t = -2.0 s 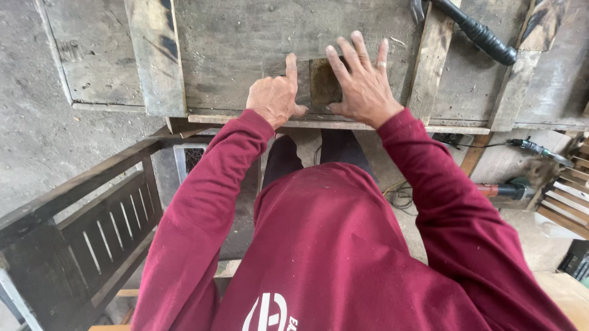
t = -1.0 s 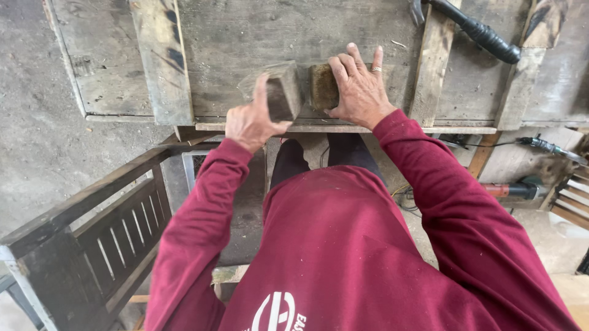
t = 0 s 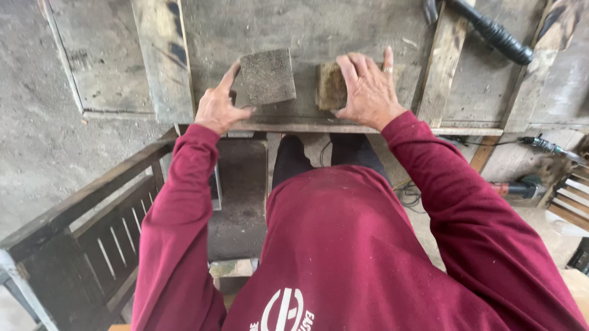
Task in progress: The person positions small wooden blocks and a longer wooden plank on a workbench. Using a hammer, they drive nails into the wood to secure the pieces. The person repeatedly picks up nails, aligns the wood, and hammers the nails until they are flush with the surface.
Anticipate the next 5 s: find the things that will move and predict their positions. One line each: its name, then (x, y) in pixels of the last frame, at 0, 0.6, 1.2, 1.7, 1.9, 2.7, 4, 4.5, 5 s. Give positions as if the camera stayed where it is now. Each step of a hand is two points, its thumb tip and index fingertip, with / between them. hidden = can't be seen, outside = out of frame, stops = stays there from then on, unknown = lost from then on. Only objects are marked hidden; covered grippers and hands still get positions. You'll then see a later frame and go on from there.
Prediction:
gray wooden block with nail holes: (266, 77) (296, 85) (287, 82) (291, 86) (292, 85) (290, 81) (393, 152) (503, 110) (534, 113)
brown stained wooden block: (334, 86) (336, 85) (335, 83) (332, 84) (332, 83) (330, 83) (355, 75) stops
left hand: (255, 113)/(235, 59) (292, 82)/(267, 47) (293, 108)/(288, 57) (281, 118)/(271, 57) (287, 118)/(270, 54) (289, 65)/(270, 40) (383, 189)/(379, 123) (497, 143)/(508, 84) (547, 130)/(548, 86)
right hand: (337, 116)/(340, 57) (334, 115)/(341, 56) (333, 113)/(343, 54) (332, 113)/(338, 53) (331, 114)/(338, 54) (330, 116)/(335, 55) (397, 197)/(437, 149) (522, 131)/(542, 107) (564, 133)/(582, 109)

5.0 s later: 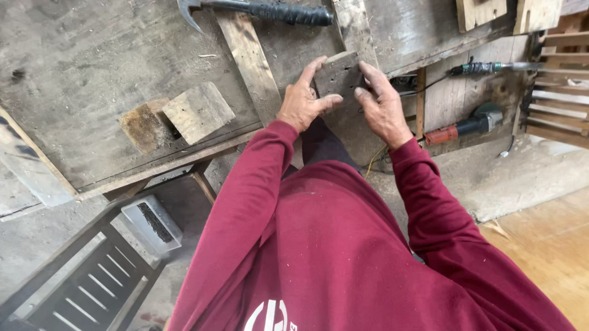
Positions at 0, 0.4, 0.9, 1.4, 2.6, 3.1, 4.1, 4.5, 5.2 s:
brown stained wooden block: (149, 126) (149, 126) (143, 140) (166, 130) (151, 147) (144, 153) stops
pale wooden block: (198, 112) (198, 112) (190, 125) (197, 120) (235, 117) (241, 122) stops
handful of dark nails: hidden hidden hidden hidden hidden hidden (258, 185) (303, 145) (419, 44)
left hand: (338, 99)/(320, 56) (254, 128)/(263, 123) (164, 167)/(94, 136) (169, 162)/(129, 124) (150, 180)/(105, 144) (158, 194)/(94, 160) (272, 175)/(267, 166) (340, 118)/(321, 95) (432, 33)/(428, 28)
right hand: (361, 92)/(363, 63) (331, 103)/(328, 83) (201, 152)/(159, 110) (203, 149)/(162, 108) (244, 147)/(202, 115) (246, 154)/(221, 112) (300, 149)/(302, 135) (364, 116)/(374, 95) outside

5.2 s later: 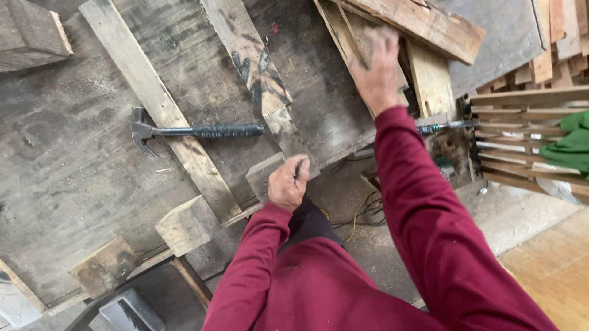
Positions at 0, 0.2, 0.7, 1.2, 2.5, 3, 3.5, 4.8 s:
gray wooden block with nail holes: (268, 175) (268, 175) (268, 175) (268, 175) hidden hidden (281, 167) (286, 171)
long reddish wooden plank: (410, 18) (389, 6) (343, 15) (292, 59) (170, 248) (191, 231) (195, 225) (191, 228)
left hand: (306, 161)/(303, 157) (309, 166)/(307, 161) (304, 167)/(301, 163) (301, 167)/(299, 163) (130, 267)/(115, 257) (285, 211)/(251, 170) (277, 206)/(250, 171) (283, 207)/(257, 177)
right hand: (352, 57)/(365, 32) (352, 11)/outside (335, 41)/outside (293, 87)/(283, 36) (225, 237)/(227, 233) (283, 209)/(293, 175) (282, 204)/(277, 162) (281, 209)/(275, 165)

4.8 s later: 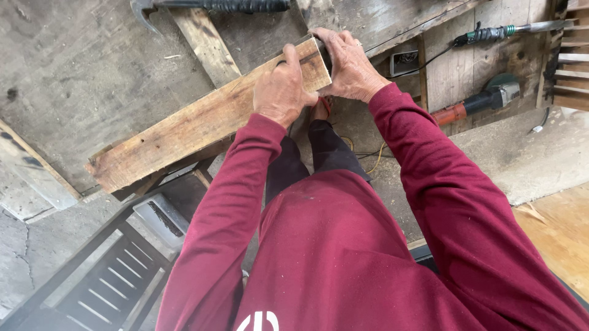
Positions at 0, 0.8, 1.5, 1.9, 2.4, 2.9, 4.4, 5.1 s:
long reddish wooden plank: (212, 118) (192, 124) stops
claw hammer with black grip: (208, 5) (208, 5) (208, 5) (208, 5) (208, 5) (221, 2) (354, 129) (343, 124)
handful of dark nails: hidden (257, 146) (233, 128) (230, 94) (211, 74) (186, 83) (264, 55) (262, 53)
left hand: (317, 94)/(288, 48) (244, 130)/(251, 115) (214, 112)/(215, 100) (213, 74)/(228, 76) (202, 59)/(216, 55) (209, 77)/(209, 76) (293, 65)/(295, 57) (292, 68)/(293, 60)
right hand: (314, 99)/(312, 33) (298, 129)/(295, 122) (245, 137)/(245, 127) (245, 110)/(248, 105) (221, 63)/(226, 62) (209, 13)/outside (332, 165)/(337, 164) (323, 154)/(329, 161)

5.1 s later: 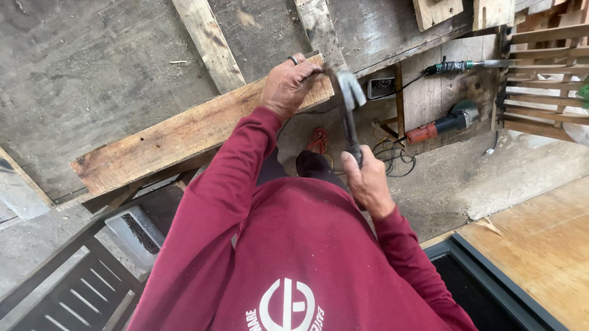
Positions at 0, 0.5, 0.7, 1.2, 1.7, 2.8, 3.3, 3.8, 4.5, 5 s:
claw hammer with black grip: (352, 133) (363, 123) (503, 165) (456, 124) (453, 107) (360, 129) (360, 135) (384, 142) (558, 238) (540, 208)
handful of dark nails: (294, 61) (278, 53) (278, 57) (274, 56) (267, 47) (264, 53) (285, 95) (282, 90) (250, 65) (245, 62)
left hand: (320, 77)/(322, 70) (285, 52)/(284, 40) (282, 49)/(284, 42) (285, 46)/(280, 37) (277, 42)/(274, 32) (278, 46)/(278, 53) (306, 94)/(303, 85) (302, 90)/(306, 81) (256, 55)/(254, 48) (250, 53)/(252, 48)
right hand: (345, 157)/(348, 164) (356, 145)/(360, 149) (462, 193)/(437, 172) (434, 183)/(414, 158) (426, 134)/(419, 140) (357, 165)/(359, 165) (359, 166)/(362, 168) (373, 191)/(367, 183) (411, 197)/(401, 188) (497, 227)/(451, 178)

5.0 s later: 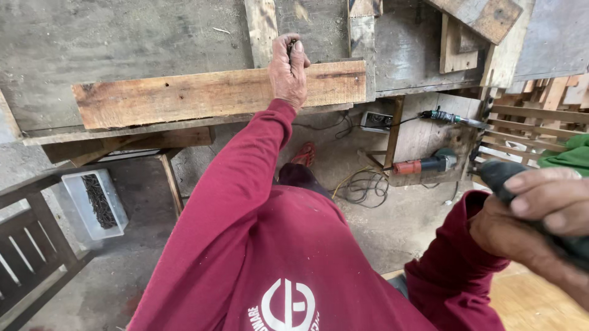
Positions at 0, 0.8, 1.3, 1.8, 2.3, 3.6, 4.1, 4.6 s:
brown stained wooden block: hidden hidden hidden hidden hidden (129, 126) (125, 118) (51, 133)
long reddish wooden plank: (221, 96) (218, 98) (237, 100) (205, 101) (205, 101) (177, 91) (174, 89) (168, 88)
claw hammer with black grip: (543, 216) (356, 139) (345, 152) (214, 200) (141, 140) (90, 138) stops
left hand: (299, 42)/(300, 39) (295, 44)/(298, 35) (275, 71)/(285, 84) (174, 167)/(182, 163) (49, 136)/(51, 131) (49, 125)/(44, 116) (55, 115)/(49, 106) (36, 105)/(35, 104)
right hand: (515, 223)/(475, 180) (357, 166)/(356, 170) (347, 178)/(351, 184) (252, 203)/(255, 186) (177, 149)/(180, 125) (130, 135)/(132, 109) (112, 132)/(149, 99) (97, 153)/(125, 126)

